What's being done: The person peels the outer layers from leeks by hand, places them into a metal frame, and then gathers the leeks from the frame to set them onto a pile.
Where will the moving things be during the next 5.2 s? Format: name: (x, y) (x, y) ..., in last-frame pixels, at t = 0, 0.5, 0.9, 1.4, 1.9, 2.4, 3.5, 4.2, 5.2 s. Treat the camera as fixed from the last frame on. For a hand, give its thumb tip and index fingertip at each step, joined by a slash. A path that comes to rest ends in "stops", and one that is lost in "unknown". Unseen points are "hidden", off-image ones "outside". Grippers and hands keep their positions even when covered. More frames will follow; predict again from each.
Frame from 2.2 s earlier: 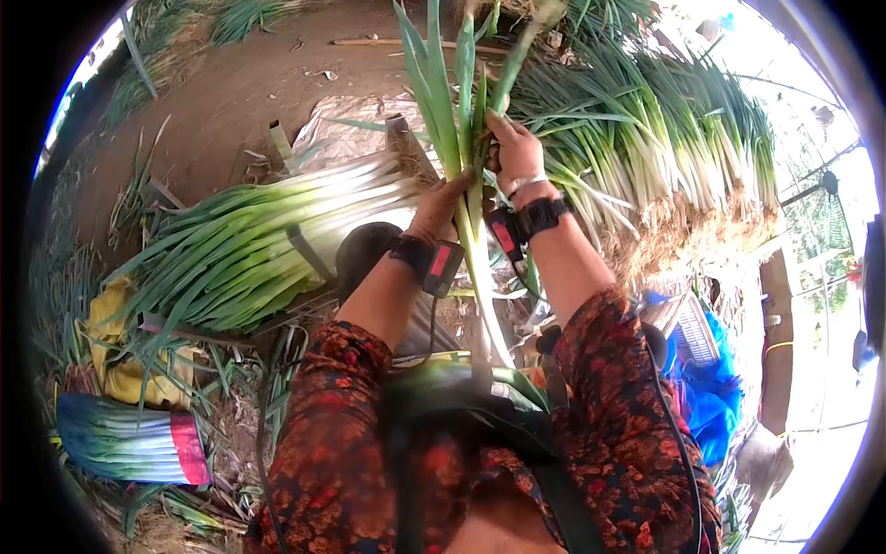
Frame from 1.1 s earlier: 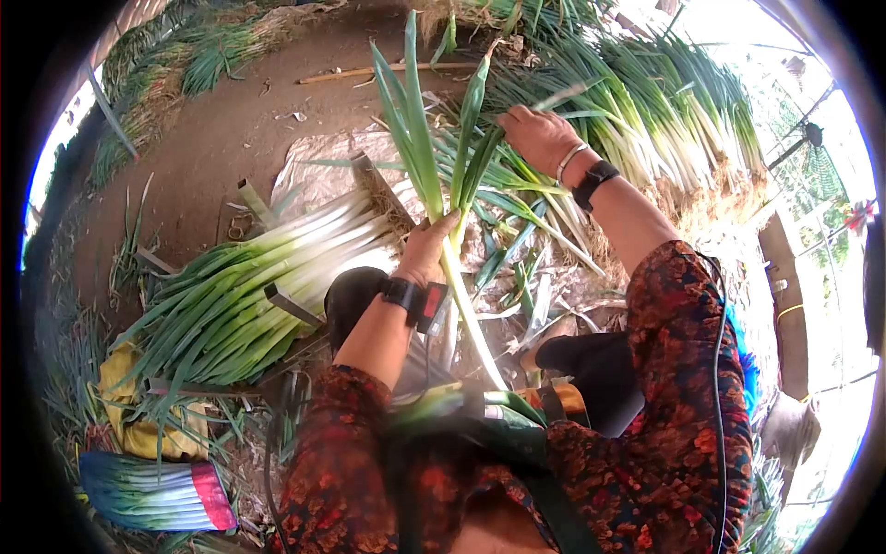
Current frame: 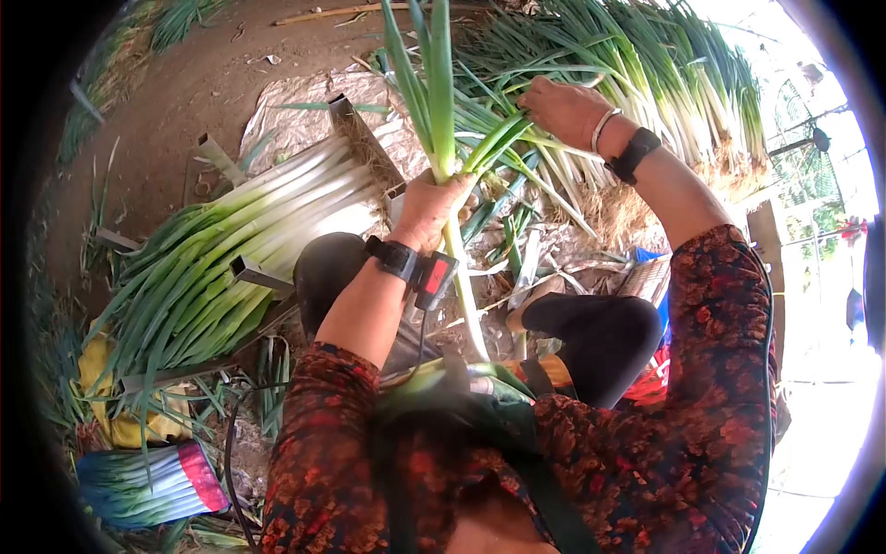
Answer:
pair of leeks: (447, 201) (391, 167) (377, 176) (366, 171) (214, 239) (249, 277) hidden hidden hidden
small bunch of leeks: (533, 163) (533, 163) (533, 163) (533, 163) (533, 163) (533, 163) (533, 163) (533, 163) (536, 125)
left hand: (471, 176)/(471, 178) (378, 122)/(393, 128) (321, 126)/(346, 121) (343, 126)/(347, 127) (159, 255)/(166, 248) (223, 282)/(232, 283) (320, 103)/(313, 93) (489, 165)/(490, 160) (496, 168)/(494, 162)
right hand: (534, 118)/(525, 105) (584, 167)/(579, 149) (508, 280)/(491, 282) (503, 313)/(501, 289) (343, 198)/(340, 170) (369, 198)/(366, 188) (461, 269)/(452, 252) (593, 173)/(597, 166) (555, 198)/(559, 198)

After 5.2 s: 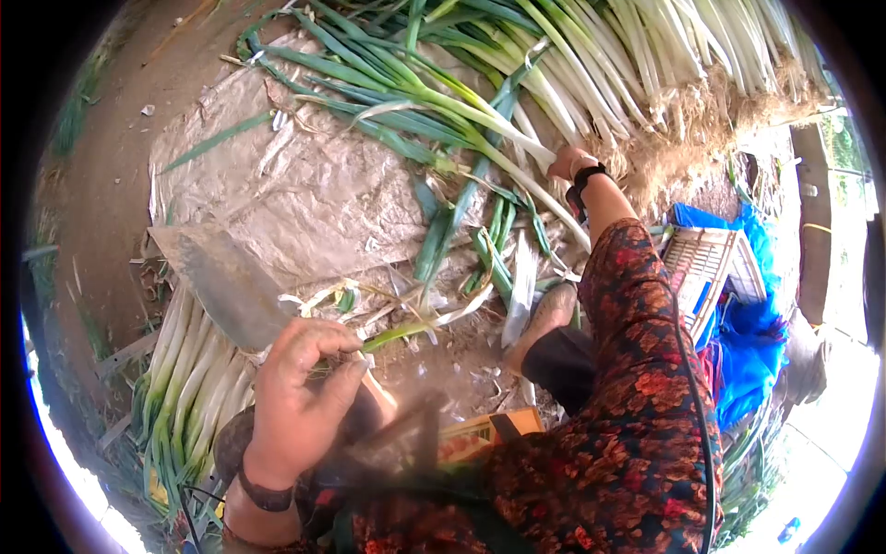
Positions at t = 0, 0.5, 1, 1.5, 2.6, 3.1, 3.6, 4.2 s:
small bunch of leeks: (464, 118) (483, 147) (408, 205) (278, 270) (321, 341) (345, 324) (200, 274) (189, 348)
left hand: (359, 367)/(352, 350) (347, 409)/(338, 391) (335, 349)/(337, 337) (242, 361)/(278, 311) (311, 511)/(331, 453) (334, 467)/(329, 427) (130, 434)/(123, 380) (136, 467)/(108, 397)
right hand: (550, 171)/(558, 164) (555, 231)/(560, 224) (455, 327)/(454, 314) (395, 458)/(406, 424) (211, 442)/(226, 408) (271, 372)/(292, 336) (513, 321)/(509, 285) (388, 534)/(367, 491)

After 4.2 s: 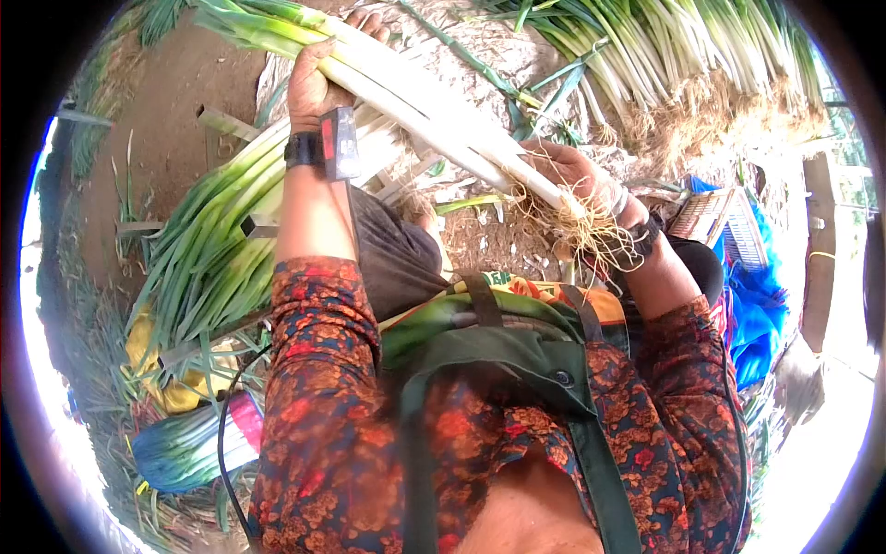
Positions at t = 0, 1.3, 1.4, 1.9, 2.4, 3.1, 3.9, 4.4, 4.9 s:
small bunch of leeks: (374, 72) (304, 60) (290, 127) (389, 191) (397, 227) (182, 277) (243, 158) (261, 128) hidden
left hand: (334, 45)/(354, 13) (221, 66)/(265, 21) (134, 199)/(154, 132) (211, 304)/(213, 304) (461, 224)/(441, 143) (172, 309)/(141, 268) (243, 169)/(228, 147) (241, 166)/(226, 147) (475, 106)/(476, 68)
right hand: (529, 166)/(507, 154) (535, 171)/(535, 135) (571, 186)/(570, 148) (717, 173)/(705, 132) (764, 218)/(760, 173) (393, 167)/(371, 100) (329, 80)/(331, 75) (311, 76)/(303, 68) (583, 87)/(583, 89)

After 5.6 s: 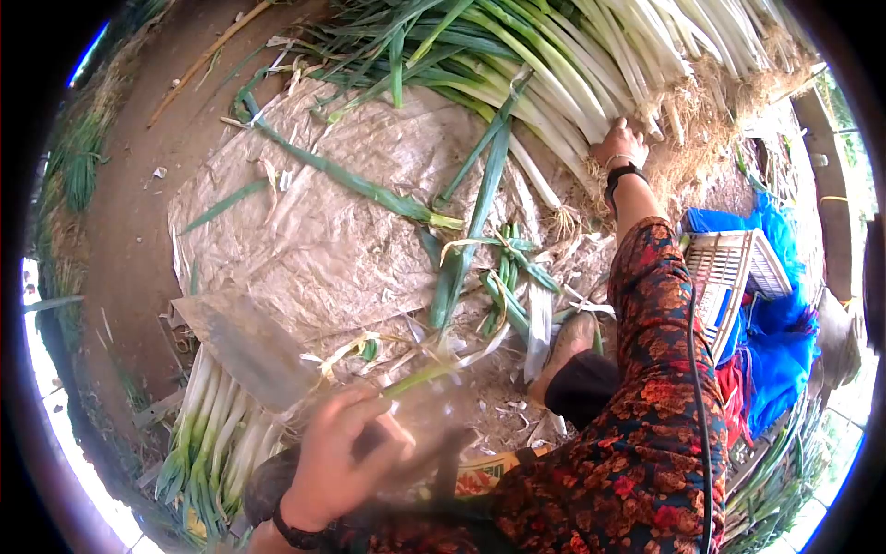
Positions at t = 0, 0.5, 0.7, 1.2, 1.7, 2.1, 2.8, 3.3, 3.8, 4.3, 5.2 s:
bunch of leeks with a bent leaf: (554, 69) (435, 179) (343, 331) (289, 530) (178, 549) (167, 475) outside (231, 507) (276, 485) (272, 502) (275, 512)
left hand: (402, 450)/(384, 408) (370, 468)/(347, 436) (328, 458)/(311, 429) (266, 467)/(314, 407) outside/(215, 550) (151, 480)/(159, 441) outside/(163, 531) (295, 542)/(302, 503) (348, 467)/(365, 449) (349, 473)/(362, 457) (351, 503)/(368, 488)
right hand: (599, 147)/(621, 123) (442, 302)/(443, 294) (385, 379)/(384, 381) outside/(390, 542) (409, 552)/(395, 536) (422, 510)/(411, 496) outside (441, 496)/(434, 474) (438, 489)/(441, 466) (446, 516)/(439, 497) (445, 507)/(429, 499)

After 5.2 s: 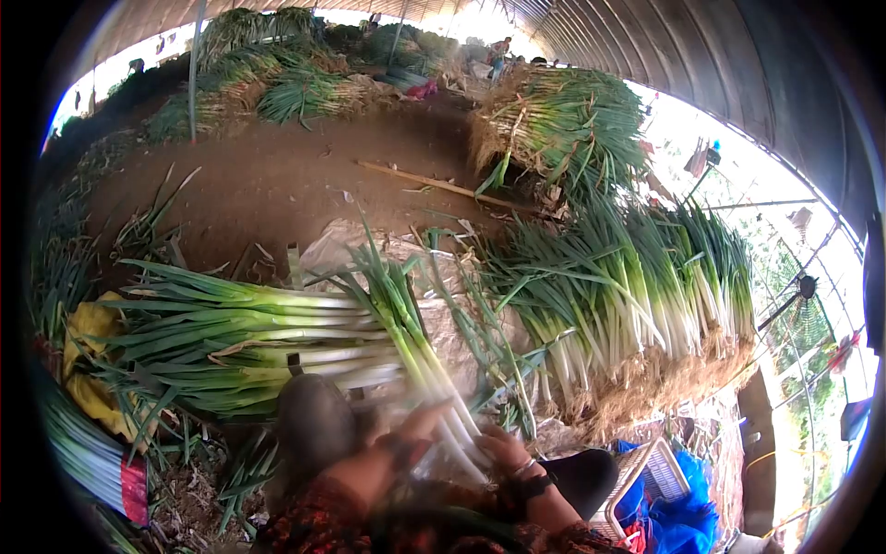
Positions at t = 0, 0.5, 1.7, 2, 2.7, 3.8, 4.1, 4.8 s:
bunch of leeks with a bent leaf: (419, 363) (415, 354) (417, 360) (420, 367) (424, 373) (424, 371) (441, 369) (433, 390)
left hand: (449, 401)/(456, 405) (454, 402)/(458, 403) (450, 396)/(455, 400) (433, 384)/(446, 395) (442, 387)/(453, 392) (449, 395)/(450, 397) (429, 372)/(456, 375) (438, 369)/(443, 379)
right hand: (478, 451)/(471, 441) (453, 455)/(468, 435) (463, 441)/(468, 431) (475, 466)/(477, 451) (466, 489)/(464, 463) (458, 480)/(469, 458) (477, 489)/(469, 467) (489, 456)/(490, 455)

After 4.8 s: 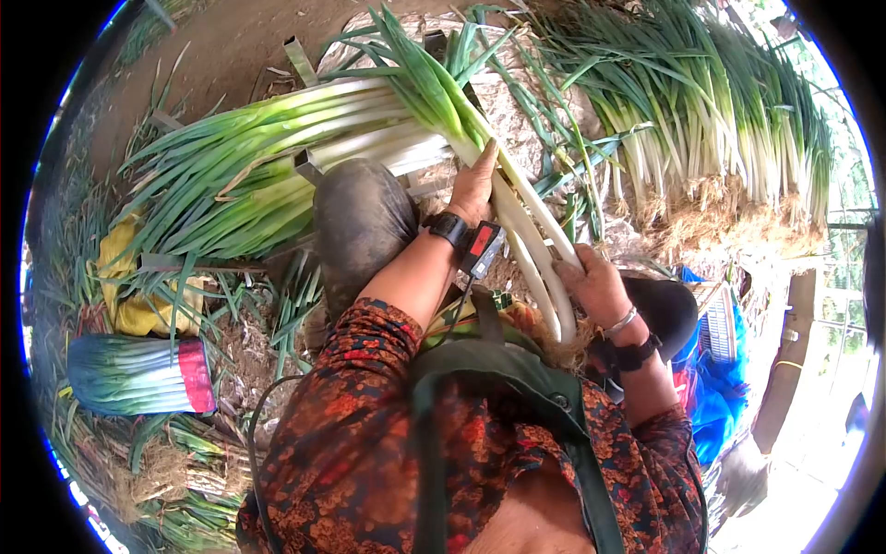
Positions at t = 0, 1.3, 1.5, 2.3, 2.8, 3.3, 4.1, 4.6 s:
bunch of leeks with a bent leaf: (487, 169) (509, 139) (478, 118) (461, 156) (461, 155) (456, 151) (494, 178) (514, 189)
left hand: (493, 143)/(500, 156) (519, 139)/(518, 119) (500, 126)/(499, 111) (488, 168)/(489, 165) (490, 173)/(492, 171) (487, 173)/(493, 175) (445, 136)/(490, 138) (463, 126)/(495, 129)
right hand: (560, 262)/(560, 261) (570, 297)/(579, 267) (561, 276)/(558, 259) (591, 278)/(586, 264) (555, 300)/(562, 295) (528, 323)/(550, 245) (614, 386)/(634, 308) (610, 418)/(630, 349)

